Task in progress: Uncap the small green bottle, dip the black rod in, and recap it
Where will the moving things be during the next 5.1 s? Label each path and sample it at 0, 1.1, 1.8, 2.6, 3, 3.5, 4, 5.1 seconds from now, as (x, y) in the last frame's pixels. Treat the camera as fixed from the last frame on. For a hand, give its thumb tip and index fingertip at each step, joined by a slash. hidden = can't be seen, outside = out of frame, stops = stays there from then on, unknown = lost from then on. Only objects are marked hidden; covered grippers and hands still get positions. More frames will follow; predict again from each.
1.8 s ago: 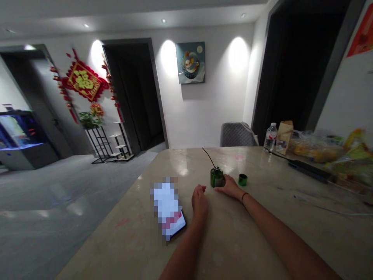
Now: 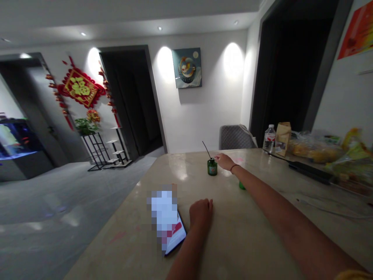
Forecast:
small green glass bottle: (212, 167) (211, 182) (212, 193) stops
thin black rod: (206, 149) (207, 159) (207, 167) (201, 173) (201, 172) (200, 172) (205, 167) (236, 200)
left hand: (212, 200)/(210, 209) (211, 200)/(208, 204) (215, 202)/(205, 189) (216, 203)/(206, 195) stops
right hand: (217, 160)/(215, 161) (211, 174)/(211, 173) (213, 186)/(213, 185) (212, 183)/(211, 185) (213, 181)/(207, 182) (211, 178)/(208, 180) (211, 184)/(208, 180) (216, 182)/(218, 188)

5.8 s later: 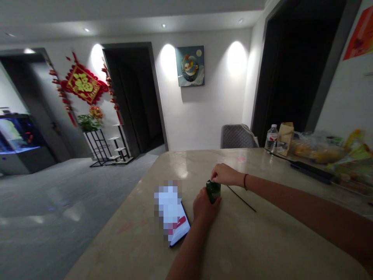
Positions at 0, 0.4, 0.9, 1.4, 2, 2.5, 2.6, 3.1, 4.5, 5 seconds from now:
green bottle cap: (245, 183) (245, 183) (245, 183) (233, 165) (214, 176) stops
short white stick: hidden (214, 176) (224, 180) (235, 184) (235, 184) (235, 184) (235, 184) (235, 184) (235, 184) (231, 180)
right hand: (215, 179)/(212, 181) (217, 169)/(215, 169) (239, 164)/(235, 162) (233, 172)/(232, 163) (212, 186)/(211, 175) (232, 165)/(222, 165) (226, 167)/(218, 166) (224, 164)/(218, 166) (230, 168)/(224, 169) (231, 187)/(229, 184)

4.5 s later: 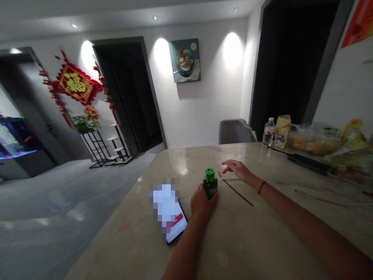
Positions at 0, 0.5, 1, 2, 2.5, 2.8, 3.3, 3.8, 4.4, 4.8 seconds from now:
small green glass bottle: (210, 187) (210, 187) (210, 181) (214, 174) (214, 174) (214, 174) (214, 174) (214, 174) (214, 173) (214, 186)
thin black rod: (235, 191) (235, 191) (232, 183) (229, 184) (243, 193) stops
green bottle cap: (210, 174) (209, 175) (209, 169) (213, 162) (213, 162) (213, 162) (213, 162) (213, 162) (213, 160) (214, 171)
short white stick: (230, 179) (227, 176) (227, 176) (222, 174) (224, 177) stops
left hand: (215, 194)/(206, 189) (215, 194)/(206, 188) (209, 194)/(200, 182) (214, 194)/(209, 186) (212, 195)/(210, 191) (210, 194)/(209, 195) (210, 196)/(211, 188) (198, 180)/(206, 199) (210, 193)/(206, 183) (219, 194)/(207, 178)
right hand: (226, 165)/(221, 166) (229, 183)/(227, 180) (230, 182)/(228, 177) (221, 181)/(222, 175) (229, 182)/(228, 182) (241, 188)/(241, 192) (238, 185)/(240, 192) (245, 172)/(250, 190) (211, 164)/(211, 156) (211, 176)/(211, 171)

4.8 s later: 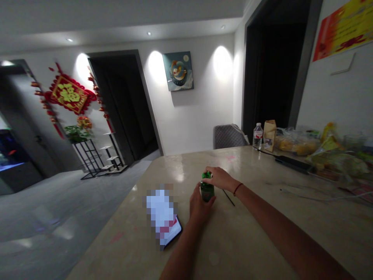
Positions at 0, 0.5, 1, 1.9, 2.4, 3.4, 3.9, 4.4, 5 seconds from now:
thin black rod: (228, 198) (228, 198) (228, 198) (228, 198) (228, 198) (228, 198) (228, 198) (223, 190) (220, 186)
green bottle cap: (206, 176) (206, 181) (206, 188) (207, 182) (223, 167) (234, 176) stops
short white stick: (217, 181) (217, 181) (217, 181) (217, 181) (217, 181) (216, 179) (209, 171) (204, 183) hidden
left hand: (213, 197)/(201, 183) (214, 201)/(206, 191) (214, 201)/(208, 192) (215, 201)/(208, 192) (215, 201)/(207, 191) (213, 197)/(203, 187) stops
right hand: (204, 181)/(205, 175) (204, 187)/(202, 183) (201, 200)/(193, 177) (209, 196)/(200, 173) (218, 164)/(220, 165) (218, 185)/(221, 185) (211, 162)/(209, 159) (204, 181)/(202, 183) (223, 186)/(222, 185)

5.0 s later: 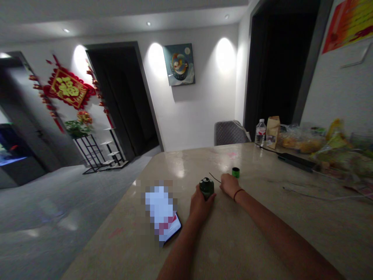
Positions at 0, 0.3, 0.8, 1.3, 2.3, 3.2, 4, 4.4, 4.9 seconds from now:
small green glass bottle: (206, 187) (207, 187) (206, 188) (206, 187) (210, 186) hidden (208, 166) stops
thin black rod: (220, 183) (224, 168) (222, 157) (216, 155) (208, 163) hidden (205, 148) stops
left hand: (214, 195)/(204, 186) (214, 195)/(204, 185) (213, 195)/(204, 185) (214, 195)/(203, 184) (213, 198)/(207, 187) (199, 193)/(197, 183) (204, 195)/(205, 200) (205, 195)/(204, 204) (198, 182)/(201, 201)
right hand: (223, 183)/(222, 181) (216, 162)/(216, 157) (221, 152)/(218, 149) (216, 155)/(216, 154) (211, 196)/(207, 181) unknown

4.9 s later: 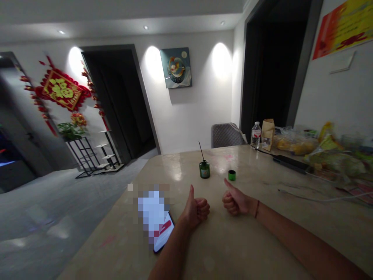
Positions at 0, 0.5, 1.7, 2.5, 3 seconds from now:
small green glass bottle: (205, 170) (205, 170) (204, 180) (205, 193) (205, 194)
thin black rod: (201, 151) (201, 151) (198, 157) (228, 179) hidden
left hand: (194, 186)/(197, 206) (202, 202)/(205, 183) (203, 197)/(199, 194) (211, 201)/(201, 191) (211, 201)/(201, 191)
right hand: (224, 181)/(231, 198) (226, 191)/(212, 181) (201, 171)/(201, 171) (218, 171)/(221, 172) (207, 184)/(202, 187)

